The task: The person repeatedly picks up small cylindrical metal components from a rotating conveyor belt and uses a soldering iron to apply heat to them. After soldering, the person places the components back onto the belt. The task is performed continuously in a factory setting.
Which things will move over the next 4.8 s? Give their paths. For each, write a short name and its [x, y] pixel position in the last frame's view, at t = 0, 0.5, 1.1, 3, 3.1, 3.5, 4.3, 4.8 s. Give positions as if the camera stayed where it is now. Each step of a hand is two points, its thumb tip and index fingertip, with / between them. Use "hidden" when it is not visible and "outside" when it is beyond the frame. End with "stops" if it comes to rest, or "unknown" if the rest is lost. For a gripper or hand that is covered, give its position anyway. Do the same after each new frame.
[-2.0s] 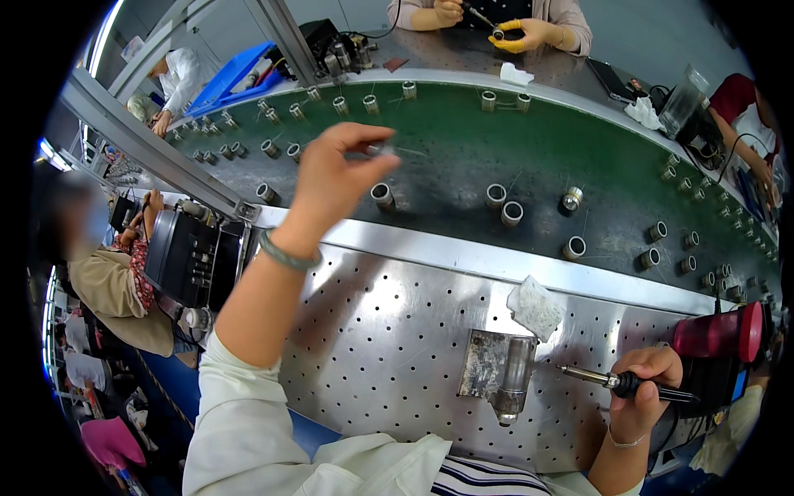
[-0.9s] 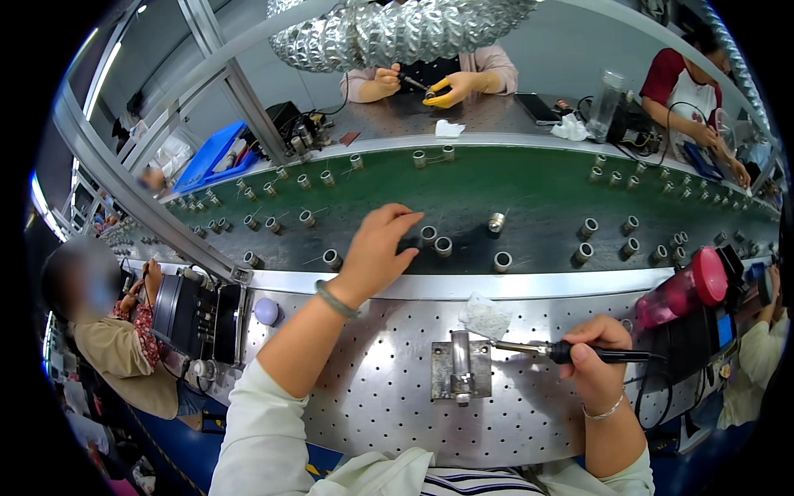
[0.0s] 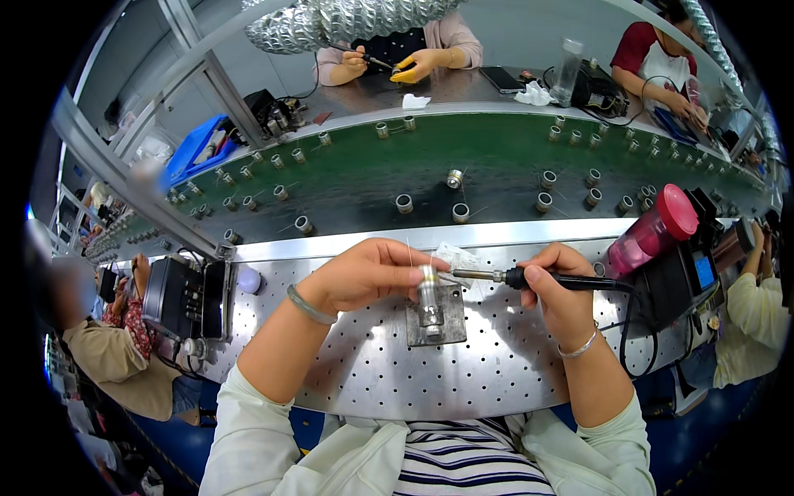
black-handled soldering iron: [521, 278] [532, 291] [518, 301] [522, 299] stops
small metal cylinder with wire leads: [427, 274] [427, 292] [423, 278] [432, 290] stops
left hand: [423, 278]/[444, 262] [431, 296]/[455, 269] [425, 309]/[429, 289] [428, 303]/[454, 260] stops
right hand: [527, 267]/[529, 271] [544, 283]/[540, 279] [528, 305]/[528, 287] [536, 305]/[534, 281] [535, 305]/[533, 281] [536, 300]/[534, 280] [534, 311]/[534, 283] [534, 314]/[535, 284]

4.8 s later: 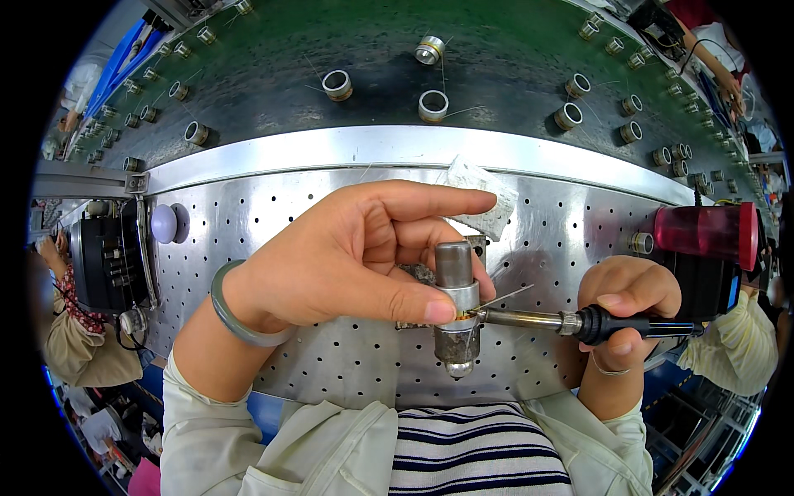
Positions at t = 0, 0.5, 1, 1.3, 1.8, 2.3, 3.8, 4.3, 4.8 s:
black-handled soldering iron: [593, 325] [593, 327] [597, 325] [610, 313] [664, 421] outside [638, 251] [642, 288] [639, 314]
small metal cylinder with wire leads: [458, 304] [460, 305] [464, 304] [464, 302] [478, 277] [488, 266] [201, 76] stops
small metal cylinder with wire leads: [429, 50] [429, 50] [429, 50] [429, 50] [429, 50] [429, 50] [390, 36] [478, 223] [501, 307]
left hand: [446, 315]/[482, 201] [456, 317]/[483, 204] [462, 314]/[488, 206] [454, 313]/[495, 213] [446, 252]/[482, 166] [453, 227]/[483, 164] [396, 52]/[386, 22] [453, 214]/[476, 191] [480, 302]/[521, 218]
right hand: [602, 356]/[613, 300] [597, 356]/[610, 303] [612, 346]/[617, 301] [640, 336]/[636, 286] [619, 471]/[695, 436] unknown

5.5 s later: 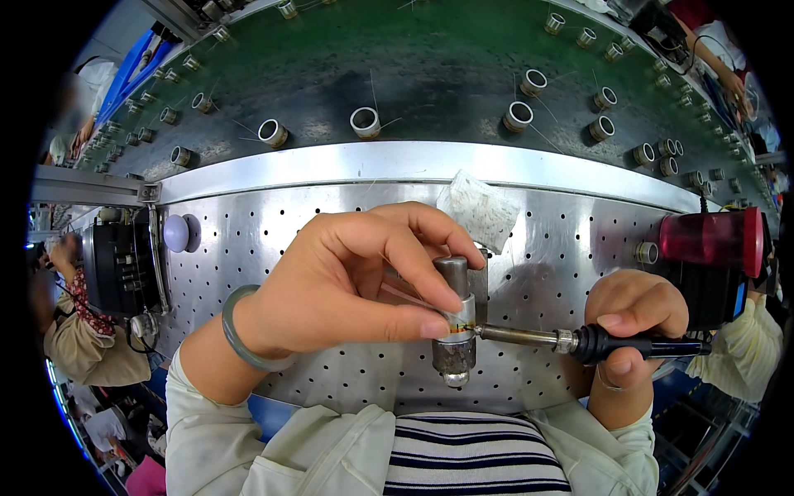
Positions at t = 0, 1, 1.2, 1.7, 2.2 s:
black-handled soldering iron: [592, 343] [599, 336] [599, 339] [616, 334] [614, 332]
small metal cylinder with wire leads: [457, 319] [466, 319] [468, 321] [469, 321] [475, 321]
left hand: [438, 333]/[442, 306] [461, 323]/[497, 234] [465, 326]/[493, 223] [459, 332]/[497, 211] [465, 328]/[497, 214]
right hand: [589, 363]/[610, 320] [596, 359]/[616, 314] [596, 364]/[618, 319] [627, 358]/[642, 311] [623, 350]/[634, 305]

